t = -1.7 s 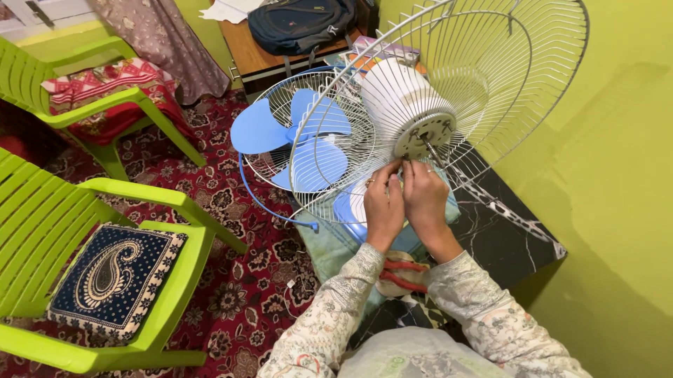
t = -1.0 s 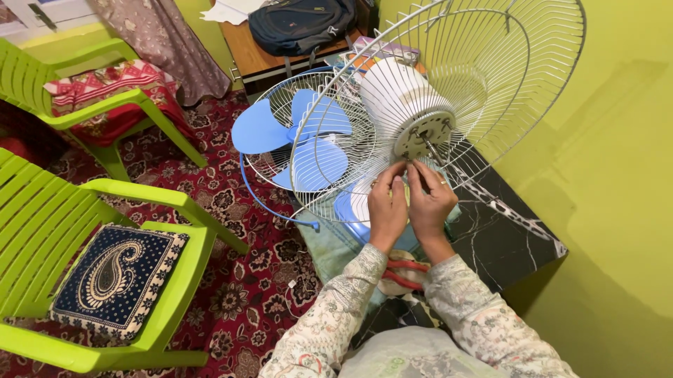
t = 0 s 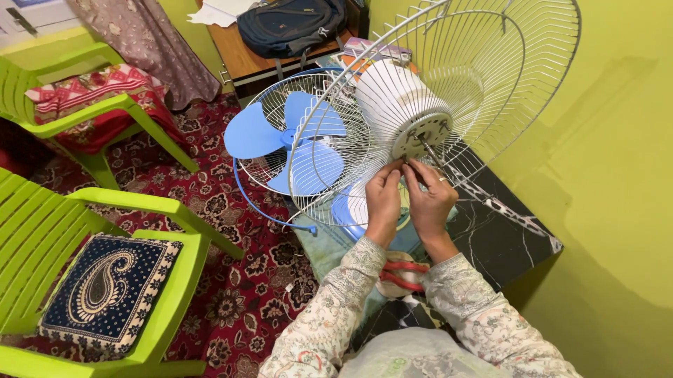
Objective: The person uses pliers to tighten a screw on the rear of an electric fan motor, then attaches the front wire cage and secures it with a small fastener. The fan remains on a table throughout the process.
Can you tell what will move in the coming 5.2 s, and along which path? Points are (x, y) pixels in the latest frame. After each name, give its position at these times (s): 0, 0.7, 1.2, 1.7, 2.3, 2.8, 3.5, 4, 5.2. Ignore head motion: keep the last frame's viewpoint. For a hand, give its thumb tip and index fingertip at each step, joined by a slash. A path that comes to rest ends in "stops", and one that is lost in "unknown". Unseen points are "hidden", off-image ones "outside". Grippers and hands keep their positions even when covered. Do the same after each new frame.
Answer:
small metal nut: (405, 160) (404, 156) (403, 160) (402, 158) (402, 159) (395, 179) (393, 178) (402, 161) (410, 162)
left hand: (395, 171)/(403, 161) (391, 177)/(393, 168) (385, 181)/(392, 175) (383, 180)/(390, 175) (382, 187)/(390, 183) (383, 187)/(392, 182) (384, 187)/(392, 183) (384, 186)/(391, 182) (380, 190)/(387, 186)
right hand: (407, 167)/(413, 157) (406, 162)/(410, 157) (409, 159)/(402, 164) (401, 167)/(409, 156) (408, 160)/(398, 167) (404, 185)/(401, 171) (402, 185)/(401, 166) (399, 171)/(409, 159) (406, 178)/(410, 162)

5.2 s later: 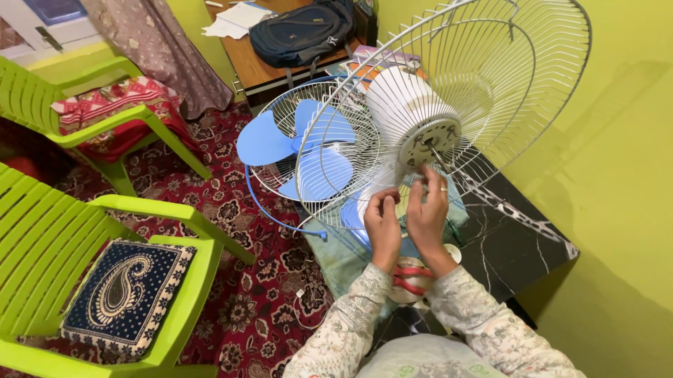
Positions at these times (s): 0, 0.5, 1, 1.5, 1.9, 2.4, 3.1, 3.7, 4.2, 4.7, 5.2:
left hand: (389, 197)/(396, 193) (380, 192)/(384, 186) (391, 194)/(397, 189) (390, 194)/(396, 189) (391, 200)/(396, 195) (393, 201)/(398, 198) (439, 222)/(445, 222) (461, 211)/(463, 205) (446, 225)/(447, 221) (445, 223)/(442, 220) (437, 212)/(436, 208)
right hand: (415, 185)/(418, 168) (410, 169)/(418, 161) (417, 158)/(416, 162) (409, 167)/(419, 160) (415, 160)/(409, 169) (413, 160)/(410, 169) (455, 207)/(445, 215) (462, 199)/(460, 194) (450, 201)/(448, 195) (451, 206)/(449, 203) (444, 212)/(441, 206)

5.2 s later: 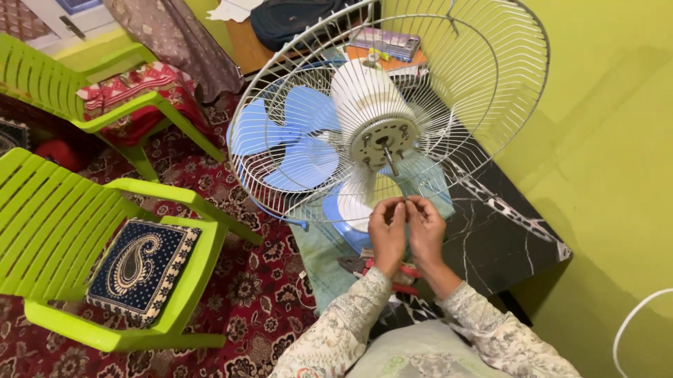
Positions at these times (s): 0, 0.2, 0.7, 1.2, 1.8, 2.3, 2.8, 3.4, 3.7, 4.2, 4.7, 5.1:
small metal washer: (405, 200) (406, 194) hidden hidden hidden (426, 195) (408, 156) (401, 157) stops
left hand: (401, 205)/(402, 201) (404, 202)/(405, 197) (418, 221)/(422, 217) (419, 212)/(422, 208) (429, 217)/(430, 215) (410, 198)/(408, 193) (402, 172)/(400, 169) (399, 165)/(393, 160) (398, 163)/(393, 163) (413, 183)/(408, 186) (426, 219)/(428, 214) (422, 215)/(425, 210)
right hand: (409, 205)/(408, 199) (412, 202)/(410, 196) (441, 204)/(442, 203) (427, 179)/(426, 176) (432, 190)/(432, 190) (429, 200)/(428, 195) (413, 162)/(412, 154) (409, 162)/(405, 154) (411, 158)/(411, 152) (419, 185)/(417, 183) (451, 212)/(452, 208) (436, 201)/(437, 198)

